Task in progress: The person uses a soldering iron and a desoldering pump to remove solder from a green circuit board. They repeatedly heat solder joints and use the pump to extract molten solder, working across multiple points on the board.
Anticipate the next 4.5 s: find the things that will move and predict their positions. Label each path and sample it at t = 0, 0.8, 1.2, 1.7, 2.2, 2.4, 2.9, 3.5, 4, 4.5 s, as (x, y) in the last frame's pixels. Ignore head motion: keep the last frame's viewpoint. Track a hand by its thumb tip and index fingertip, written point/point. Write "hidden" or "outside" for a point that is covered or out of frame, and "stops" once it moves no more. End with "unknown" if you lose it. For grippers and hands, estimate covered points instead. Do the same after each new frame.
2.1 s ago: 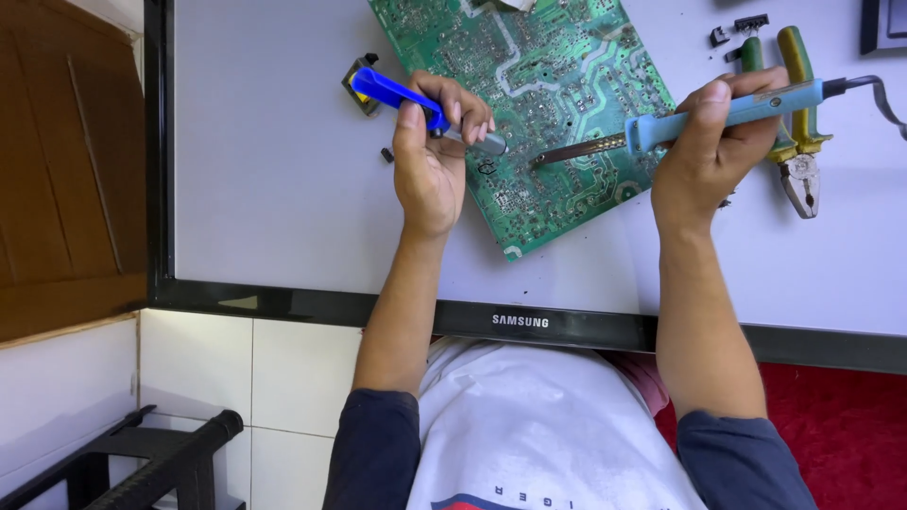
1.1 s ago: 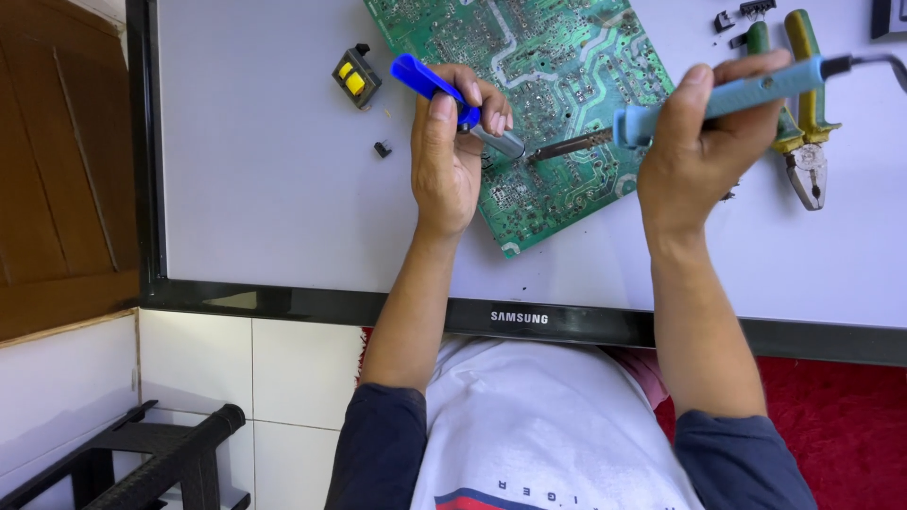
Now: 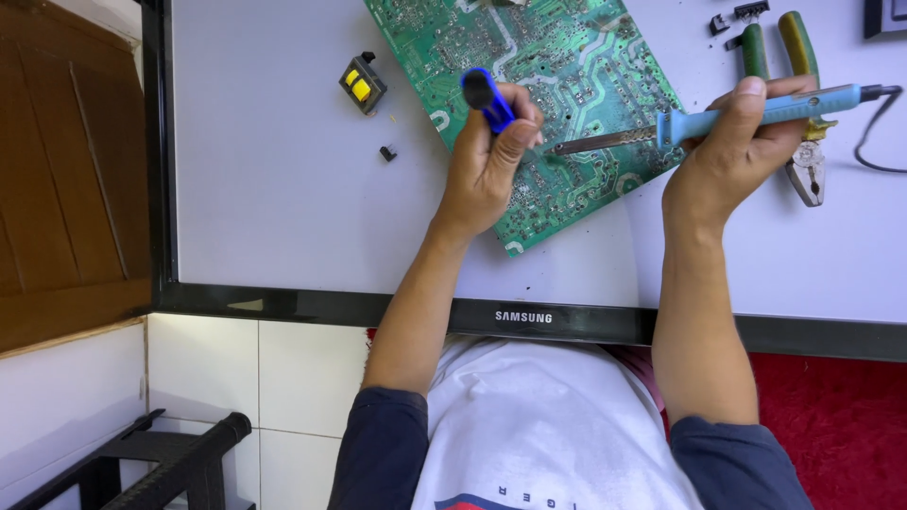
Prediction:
light blue soldering iron: (709, 123) (684, 134) (634, 127) (650, 134) (706, 129) (714, 131) (694, 127) (675, 129) (649, 129) (574, 104)
blue and silver desoldering pump: (502, 118) (443, 132) (453, 107) (460, 124) (484, 131) (493, 131) (445, 119) (439, 144) (454, 111) (427, 128)
left hand: (529, 123)/(536, 122) (424, 122)/(460, 147) (451, 102)/(479, 110) (447, 114)/(474, 126) (482, 123)/(507, 135) (492, 131)/(521, 138) (463, 110)/(467, 108) (400, 147)/(455, 162) (452, 107)/(481, 117) (407, 125)/(438, 134)
right hand: (758, 83)/(753, 106) (721, 90)/(720, 120) (644, 79)/(659, 107) (668, 87)/(677, 113) (758, 87)/(750, 105) (770, 92)/(766, 98) (745, 87)/(734, 108) (718, 91)/(714, 117) (666, 82)/(683, 112) (565, 64)/(588, 105)

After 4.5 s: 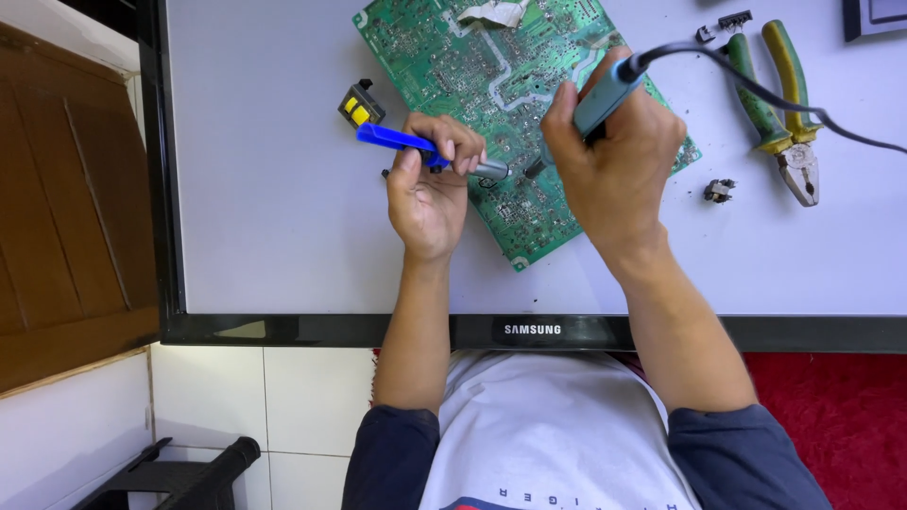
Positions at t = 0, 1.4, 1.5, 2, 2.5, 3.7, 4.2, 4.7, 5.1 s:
light blue soldering iron: (578, 122) (665, 149) (665, 150) (653, 148) (593, 148) (684, 129) (638, 141) (637, 142) (623, 160)
blue and silver desoldering pump: (437, 153) (437, 170) (440, 177) (448, 144) (418, 154) (463, 153) (428, 169) (438, 143) (425, 142)
left hand: (417, 151)/(447, 158) (391, 193)/(458, 175) (373, 209)/(460, 190) (445, 137)/(464, 149) (401, 147)/(427, 158) (491, 153)/(486, 144) (368, 185)/(438, 184) (434, 140)/(455, 148) (408, 136)/(440, 143)
right hand: (567, 83)/(592, 123) (705, 112)/(697, 127) (708, 110)/(700, 125) (679, 107)/(685, 137) (586, 109)/(607, 147) (721, 83)/(717, 118) (664, 98)/(669, 124) (663, 98)/(667, 125) (633, 121)/(643, 142)

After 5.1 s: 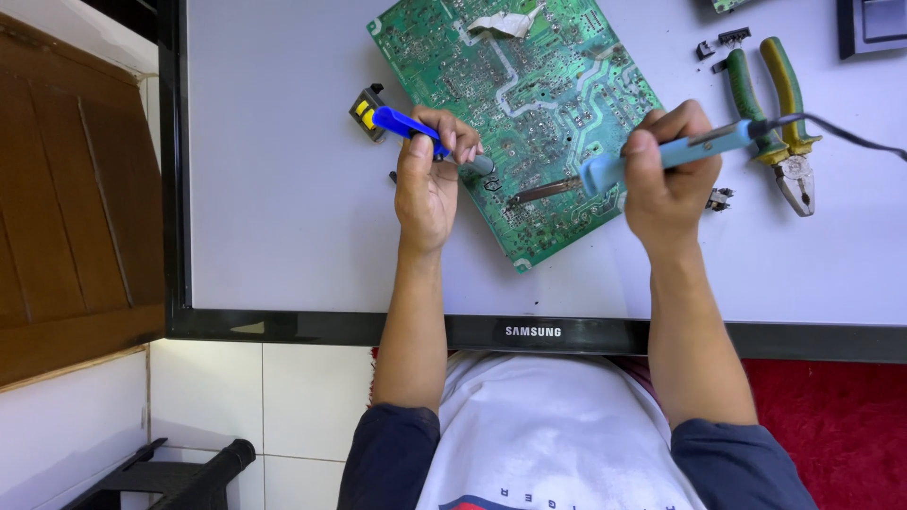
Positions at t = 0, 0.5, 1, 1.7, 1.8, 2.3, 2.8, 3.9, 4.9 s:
light blue soldering iron: (626, 166) (583, 186) (665, 121) (678, 126) (659, 130) (627, 145) (627, 143) (630, 143) (652, 133)
blue and silver desoldering pump: (437, 143) (431, 159) (454, 171) (463, 153) (427, 135) (432, 140) (434, 131) (419, 151) (469, 164)
left hand: (421, 137)/(451, 145) (407, 149)/(441, 159) (446, 161)/(467, 174) (481, 152)/(489, 149) (437, 126)/(443, 122) (382, 122)/(441, 160) (423, 118)/(450, 137) (402, 130)/(428, 147) (496, 169)/(493, 168)
right hand: (637, 128)/(646, 149) (565, 153)/(586, 180) (686, 76)/(696, 100) (710, 79)/(713, 108) (683, 86)/(690, 106) (647, 101)/(651, 125) (647, 101)/(653, 124) (640, 104)/(655, 121) (670, 91)/(680, 112)

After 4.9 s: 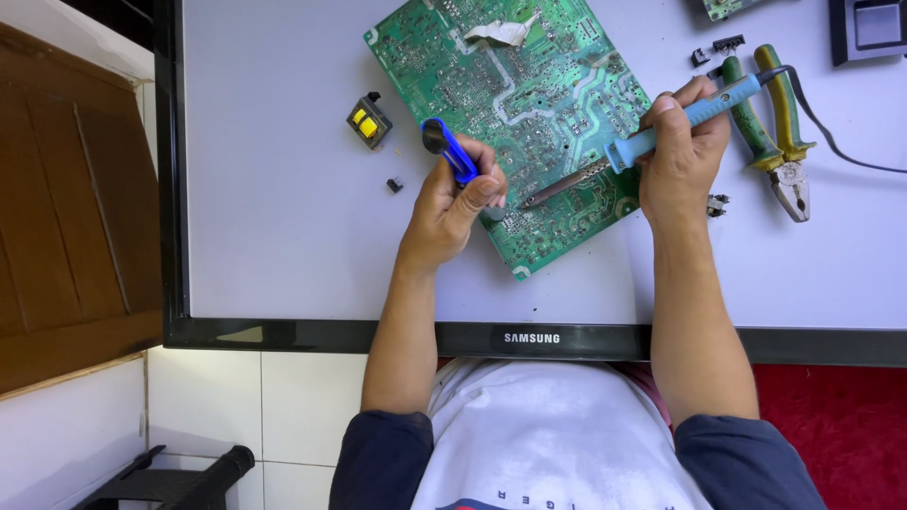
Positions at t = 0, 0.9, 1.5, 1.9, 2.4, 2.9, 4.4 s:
light blue soldering iron: (648, 140) (635, 126) (616, 131) (623, 130) (624, 135) (648, 127) (688, 125)
blue and silver desoldering pump: (466, 173) (434, 100) (420, 101) (415, 99) (419, 100) (418, 99) (424, 103)
left hand: (493, 178)/(490, 177) (412, 81)/(450, 108) (411, 90)/(432, 95) (404, 87)/(425, 93) (408, 90)/(432, 94) (406, 88)/(433, 94) (416, 94)/(441, 100)
right hand: (665, 99)/(676, 120) (647, 91)/(660, 123) (634, 97)/(643, 127) (639, 96)/(652, 126) (635, 107)/(653, 132) (665, 99)/(677, 121) (718, 96)/(722, 126)

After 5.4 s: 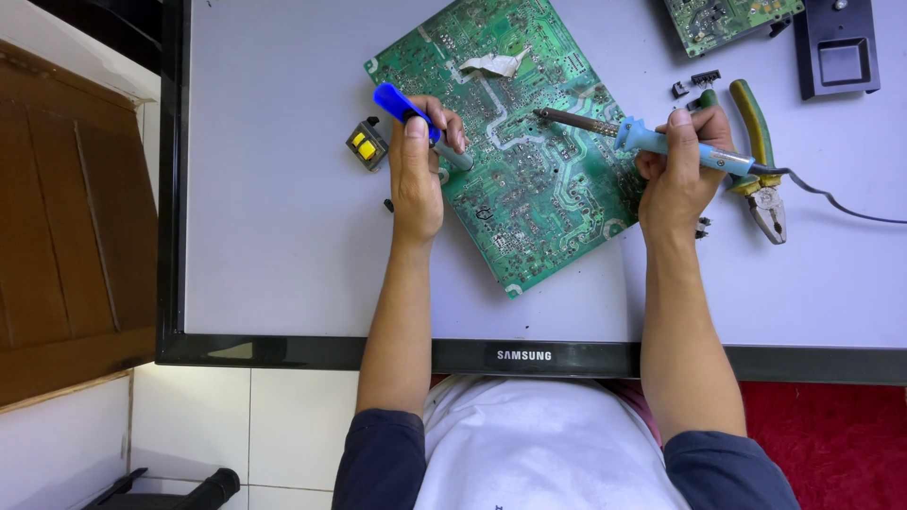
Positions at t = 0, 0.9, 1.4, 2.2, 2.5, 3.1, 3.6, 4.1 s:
light blue soldering iron: (653, 142) (632, 162) (632, 162) (642, 148) (650, 148) (665, 147) (664, 141) (668, 135)
blue and silver desoldering pump: (427, 129) (424, 131) (419, 129) (500, 46) (510, 47) (528, 60) (463, 117) (463, 152)
left hand: (418, 123)/(442, 126) (411, 123)/(440, 125) (400, 118)/(431, 121) (490, 31)/(519, 35) (502, 33)/(532, 38) (557, 63)/(553, 54) (465, 111)/(480, 116) (450, 140)/(482, 160)
right hand: (682, 113)/(680, 144) (633, 144)/(647, 159) (626, 151)/(641, 154) (659, 128)/(675, 152) (666, 133)/(684, 152) (680, 127)/(697, 148) (680, 123)/(694, 145) (694, 108)/(696, 126)

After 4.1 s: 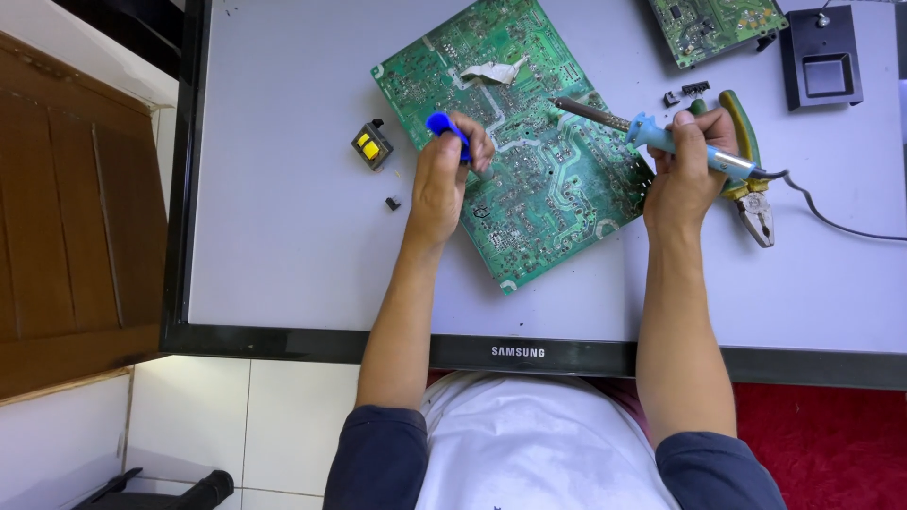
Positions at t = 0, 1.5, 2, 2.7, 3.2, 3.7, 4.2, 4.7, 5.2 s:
light blue soldering iron: (660, 140) (665, 144) (667, 165) (673, 143) (664, 148) (666, 150) (671, 152) (644, 157) (629, 175)
blue and silver desoldering pump: (462, 147) (405, 162) (410, 147) (370, 135) (416, 146) (419, 148) (411, 157) (415, 177) (424, 152)
left hand: (449, 135)/(480, 156) (421, 141)/(413, 125) (428, 134)/(422, 124) (387, 117)/(375, 94) (431, 134)/(425, 119) (436, 142)/(434, 129) (420, 153)/(426, 136) (371, 171)/(424, 196) (414, 140)/(440, 150)
right hand: (685, 114)/(687, 132) (685, 111)/(678, 133) (681, 129)/(683, 148) (727, 110)/(683, 134) (716, 104)/(673, 140) (694, 109)/(685, 128) (702, 107)/(691, 127) (674, 115)/(656, 139) (639, 139)/(637, 165)

